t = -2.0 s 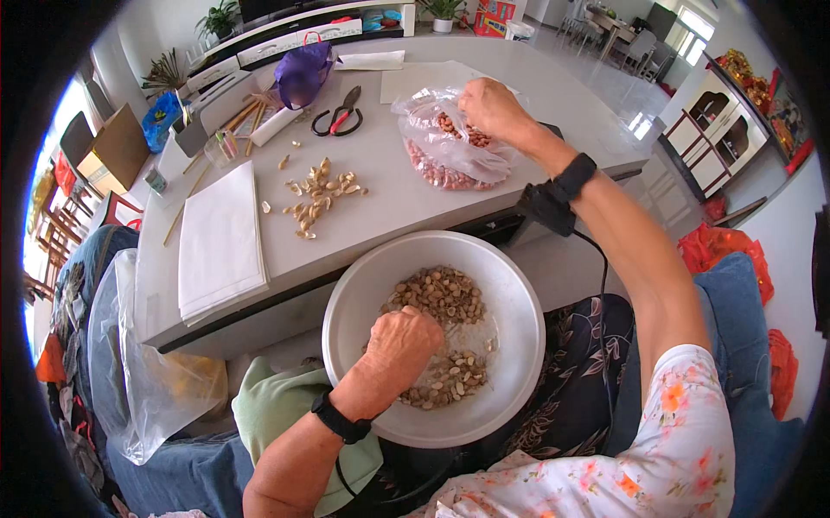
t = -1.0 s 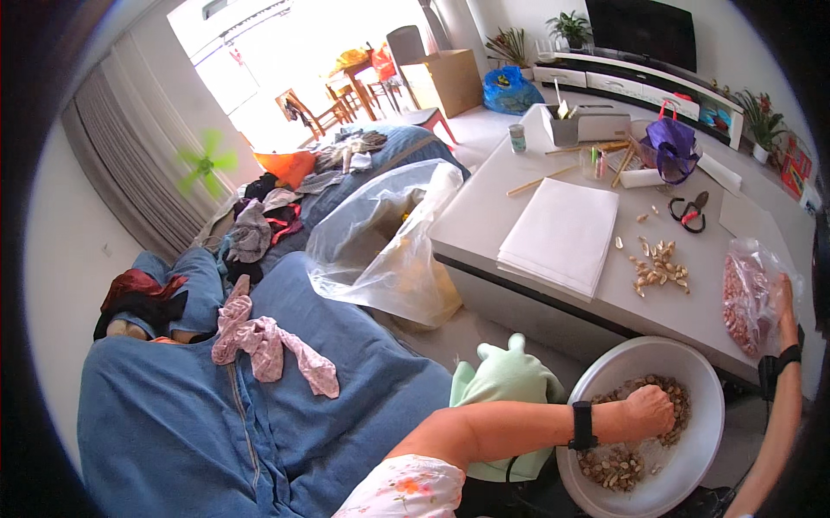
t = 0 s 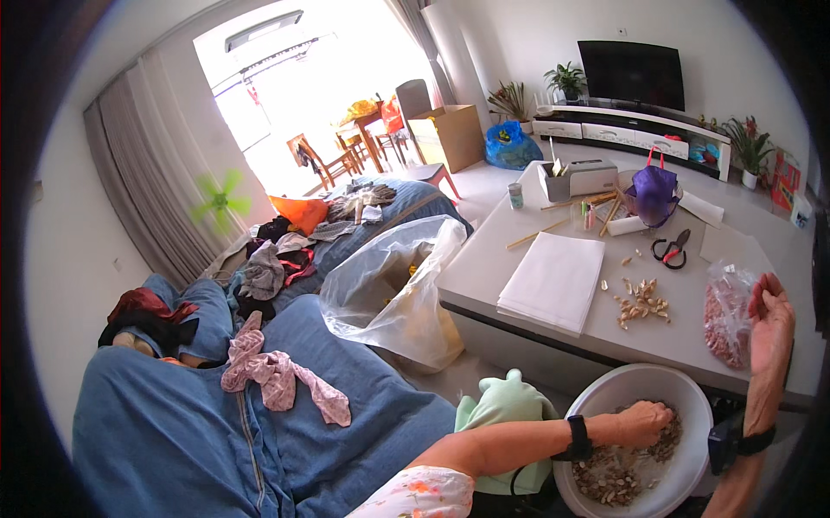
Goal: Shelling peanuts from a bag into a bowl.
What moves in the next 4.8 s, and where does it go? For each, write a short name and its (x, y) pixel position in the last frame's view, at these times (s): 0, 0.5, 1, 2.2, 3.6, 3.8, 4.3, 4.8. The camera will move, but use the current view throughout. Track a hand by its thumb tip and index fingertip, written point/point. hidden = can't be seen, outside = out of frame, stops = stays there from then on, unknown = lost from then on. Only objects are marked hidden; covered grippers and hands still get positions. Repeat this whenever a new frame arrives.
left hand: (645, 432)/(656, 420) outside (639, 472)/(639, 470) (628, 406)/(631, 400) (660, 410)/(654, 414) (668, 402)/(670, 405) (668, 400)/(670, 398) (669, 399)/(673, 398)
right hand: (768, 291)/(767, 276) (773, 306)/(767, 278) (745, 388)/(746, 376) (687, 410)/(682, 407) (683, 410)/(677, 410) (682, 405)/(676, 406) stops

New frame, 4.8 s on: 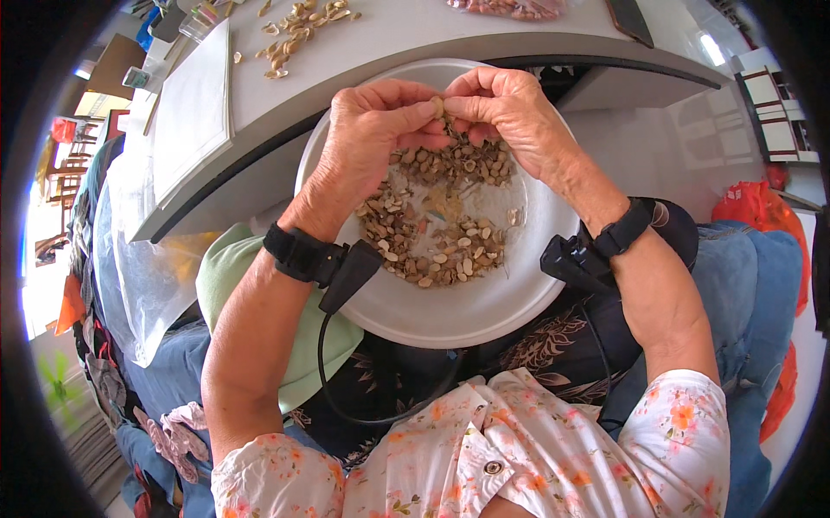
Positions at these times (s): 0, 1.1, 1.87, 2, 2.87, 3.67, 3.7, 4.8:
left hand: (429, 104)/(440, 96) (440, 120)/(446, 114) (434, 110)/(437, 109) (436, 109)/(438, 110) (436, 126)/(437, 118) (417, 102)/(421, 101) (415, 100)/(420, 100) (430, 101)/(439, 101)
right hand: (448, 102)/(448, 104) (424, 126)/(425, 118) (437, 101)/(421, 113) (443, 98)/(424, 111) (444, 110)/(433, 122) (442, 110)/(421, 105) (441, 109)/(420, 102) (454, 96)/(442, 90)

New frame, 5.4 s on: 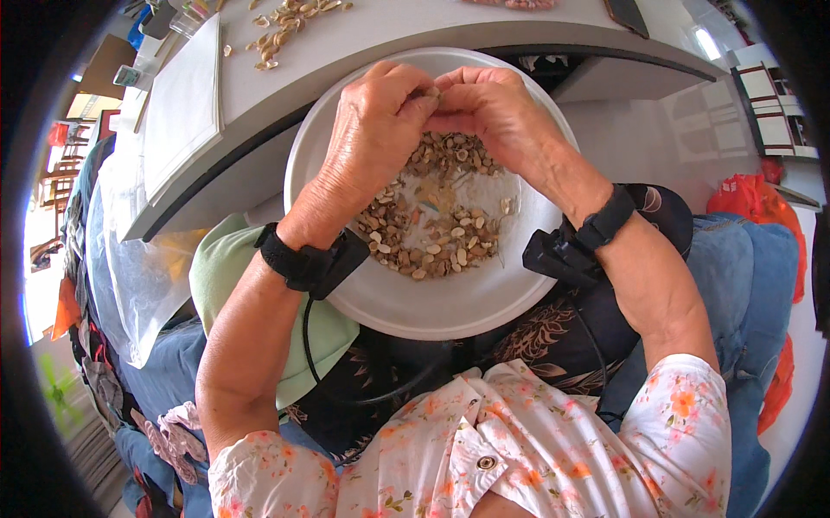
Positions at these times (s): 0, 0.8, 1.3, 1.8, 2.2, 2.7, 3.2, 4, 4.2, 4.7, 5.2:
small brown peanut in shell: hidden hidden hidden hidden hidden hidden (410, 102) (416, 89) (418, 85) (416, 94) (421, 102)
left hand: (429, 98)/(426, 89) (384, 99)/(379, 95) (354, 146)/(352, 137) (383, 148)/(387, 143) (387, 152)/(391, 145) (374, 131)/(376, 126) (399, 90)/(410, 92) (398, 87)/(410, 83) (403, 84)/(414, 82) (405, 89)/(414, 88) (418, 105)/(422, 105)
right hand: (442, 94)/(432, 91) (443, 79)/(417, 98) (466, 91)/(445, 84) (455, 91)/(437, 91) (454, 96)/(435, 94) (452, 95)/(434, 92) (421, 106)/(420, 102) (428, 81)/(424, 88) (428, 85)/(425, 88) (425, 93)/(423, 99) (426, 108)/(425, 113)

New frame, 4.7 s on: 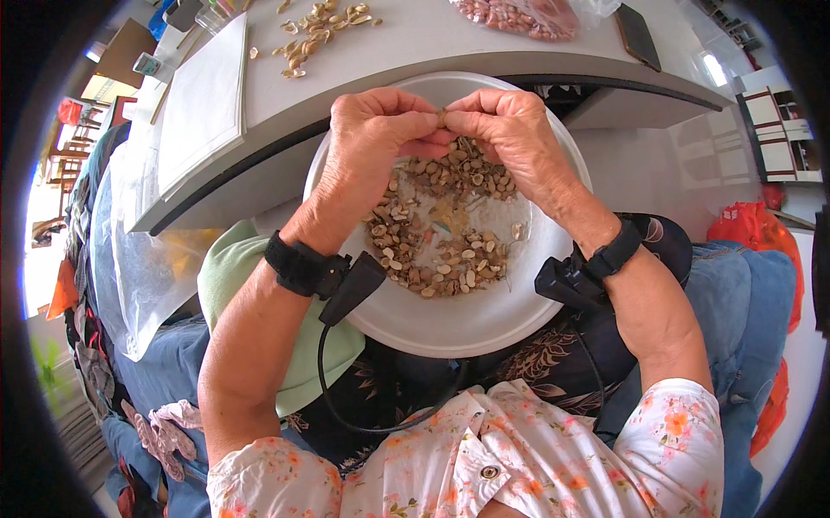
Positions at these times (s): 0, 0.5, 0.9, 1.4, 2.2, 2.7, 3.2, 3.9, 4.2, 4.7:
left hand: (432, 113)/(439, 112) (442, 129)/(445, 129) (437, 124)/(439, 135) (433, 105)/(446, 108) (437, 109)/(451, 99) (437, 111)/(452, 100) (436, 144)/(438, 134) (386, 164)/(392, 157) (396, 171)/(400, 166) (414, 146)/(411, 150)
right hand: (451, 119)/(448, 124) (449, 132)/(447, 137) (445, 132)/(449, 137) (467, 103)/(462, 113) (464, 104)/(461, 111) (465, 108)/(453, 116) (459, 125)/(447, 139) (481, 125)/(460, 121) stops

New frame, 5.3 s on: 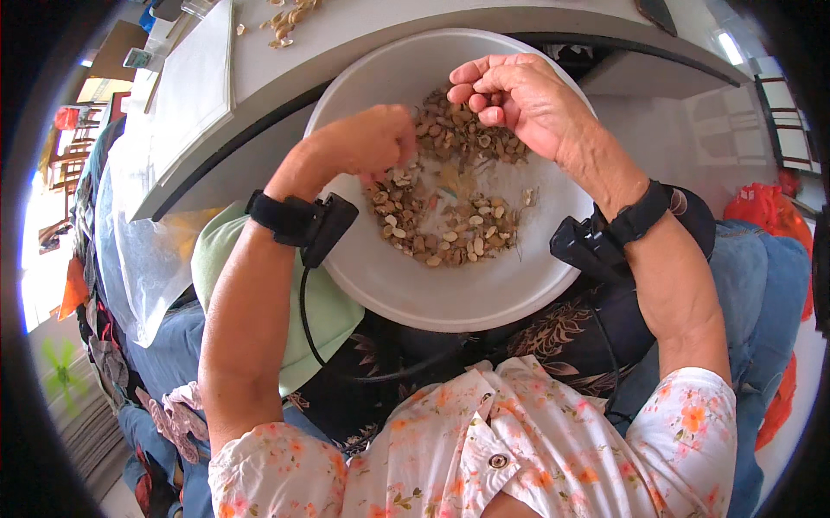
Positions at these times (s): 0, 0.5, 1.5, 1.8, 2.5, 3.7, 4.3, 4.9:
long peanut in shell: hidden hidden (439, 67) (439, 71) (435, 60) (435, 71) (432, 74) (449, 87)
left hand: (392, 156)/(400, 160) (410, 129)/(408, 123) (432, 73)/(443, 80) (433, 74)/(444, 81) (421, 58)/(433, 49) (437, 83)/(447, 73) (439, 73)/(447, 77) (434, 74)/(441, 75)
right hand: (482, 84)/(462, 83) (476, 80)/(454, 76) (461, 52)/(451, 56) (452, 47)/(440, 53) (451, 63)/(452, 65) (424, 85)/(430, 77) (434, 68)/(433, 82) (451, 59)/(442, 81)

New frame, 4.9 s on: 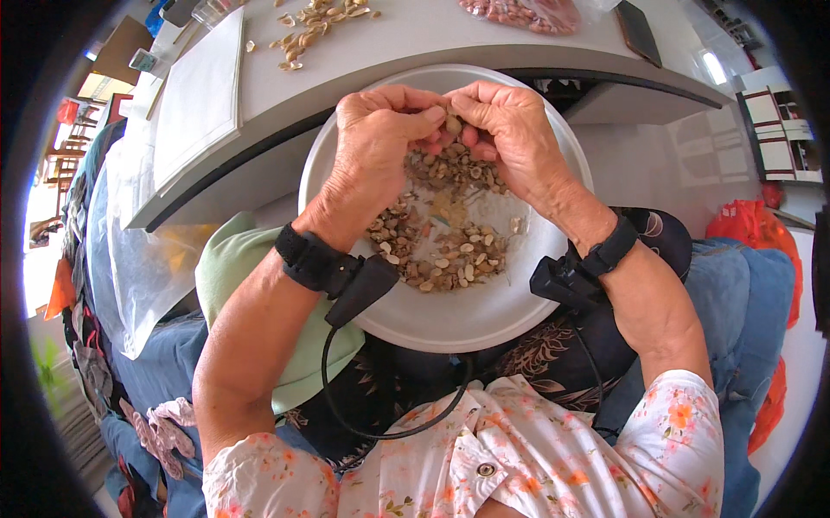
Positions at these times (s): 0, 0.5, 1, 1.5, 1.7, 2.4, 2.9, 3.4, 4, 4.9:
long peanut in shell: (453, 122) (456, 113) (457, 110) (437, 93) (441, 119) (426, 102) (439, 107) (439, 108) (447, 120) (450, 113)
left hand: (439, 110)/(445, 110) (437, 103)/(448, 96) (441, 102)/(454, 91) (422, 78)/(439, 76) (433, 98)/(449, 97) (419, 87)/(427, 85) (437, 101)/(442, 90) (435, 118)/(446, 99) (441, 124)/(447, 114) (435, 110)/(439, 105)
right hand: (456, 97)/(446, 116) (469, 88)/(459, 107) (474, 87)/(463, 98) (433, 205)/(418, 208) (446, 137)/(434, 156) (473, 87)/(431, 122) (456, 115)/(450, 133) (454, 121)/(454, 145) (449, 132)/(456, 144) (468, 110)/(464, 144)

